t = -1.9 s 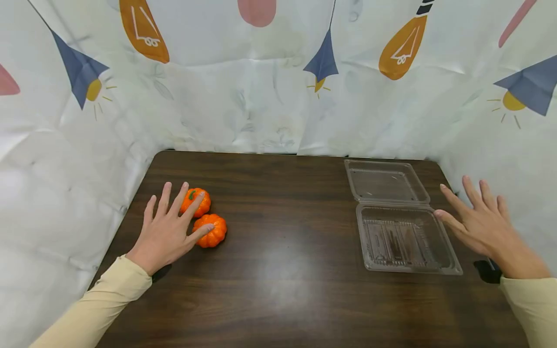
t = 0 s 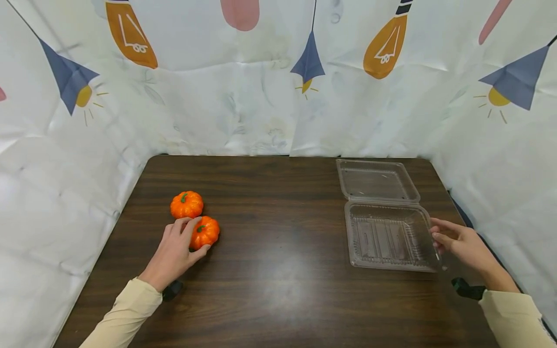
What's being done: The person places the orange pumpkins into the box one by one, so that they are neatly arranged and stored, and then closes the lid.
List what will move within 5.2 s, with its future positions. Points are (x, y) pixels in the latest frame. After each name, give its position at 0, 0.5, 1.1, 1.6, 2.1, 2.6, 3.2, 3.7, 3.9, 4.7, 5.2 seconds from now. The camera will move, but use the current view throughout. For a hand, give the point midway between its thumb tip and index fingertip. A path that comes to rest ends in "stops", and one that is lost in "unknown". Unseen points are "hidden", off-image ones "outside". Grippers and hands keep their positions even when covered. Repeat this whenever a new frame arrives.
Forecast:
small orange pumpkin: (204, 232) (203, 232) (202, 232) (202, 232) (208, 230) (215, 226) (225, 221) (233, 218) (237, 215) (248, 211) (258, 210)
clear plastic clamshell box: (386, 213) (383, 213) (378, 212) (372, 210) (365, 210) (356, 210) (345, 210) (336, 210) (333, 210) (319, 209) (313, 209)
left hand: (193, 234) (193, 236) (194, 235) (194, 235) (201, 233) (208, 229) (217, 224) (225, 221) (228, 219) (241, 215) (251, 213)
right hand: (427, 227) (424, 227) (417, 226) (409, 225) (403, 224) (393, 221) (381, 219) (372, 217) (368, 216) (354, 217) (347, 218)

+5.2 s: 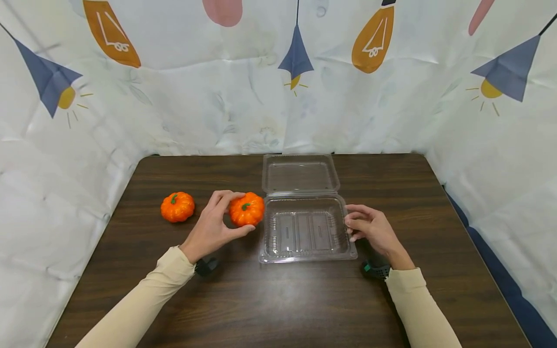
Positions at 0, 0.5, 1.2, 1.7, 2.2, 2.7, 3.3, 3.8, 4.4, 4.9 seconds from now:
small orange pumpkin: (247, 210) (257, 210) (268, 204) (282, 208) (291, 208) (298, 205) (304, 206) (309, 214) (315, 221) (317, 224)
left hand: (240, 214) (250, 213) (262, 208) (276, 213) (286, 213) (293, 209) (299, 210) (304, 217) (310, 224) (312, 227)

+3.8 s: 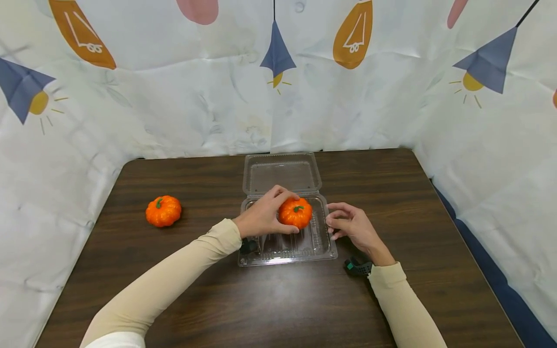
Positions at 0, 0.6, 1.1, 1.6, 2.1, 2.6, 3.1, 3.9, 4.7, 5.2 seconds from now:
small orange pumpkin: (296, 214) (302, 220) (304, 223) stops
left hand: (291, 216) (297, 224) (299, 227) (301, 229) (300, 229) (296, 222) (291, 213) (269, 204) (233, 196) (208, 190)

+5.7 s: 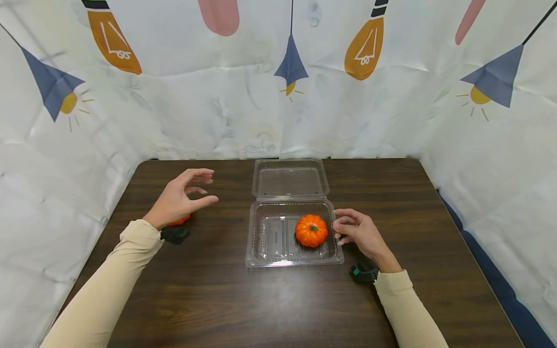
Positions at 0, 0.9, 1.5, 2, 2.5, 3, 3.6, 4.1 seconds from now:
small orange pumpkin: (178, 218) (178, 218) (178, 218) (178, 218) (176, 208) stops
left hand: (204, 187) (179, 186) (166, 196) (168, 204) (166, 209) stops

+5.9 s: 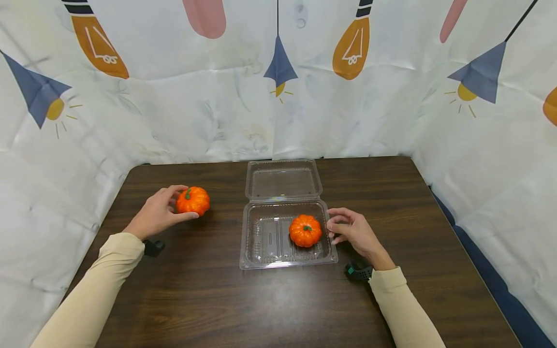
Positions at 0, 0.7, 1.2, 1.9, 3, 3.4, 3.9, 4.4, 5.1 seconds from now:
small orange pumpkin: (193, 202) (205, 201) (214, 200) (225, 200) (246, 207) (252, 209) (258, 215) (264, 219) (271, 225)
left hand: (180, 202) (193, 202) (203, 202) (214, 203) (236, 210) (241, 213) (248, 218) (254, 222) (261, 227)

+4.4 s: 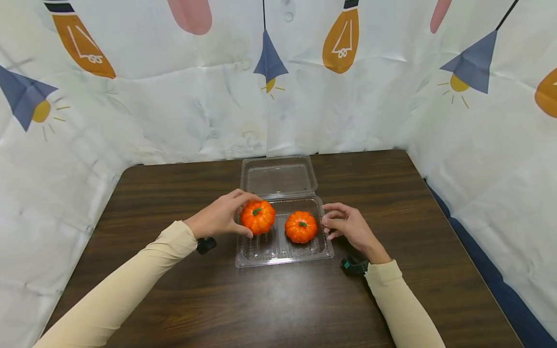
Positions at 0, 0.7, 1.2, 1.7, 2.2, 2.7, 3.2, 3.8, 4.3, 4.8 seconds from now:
small orange pumpkin: (258, 217) (265, 223) (269, 226) (269, 228) stops
left hand: (248, 220) (255, 226) (260, 229) (260, 231) (259, 235) (258, 232) (257, 217) (249, 199) (234, 181) (227, 174)

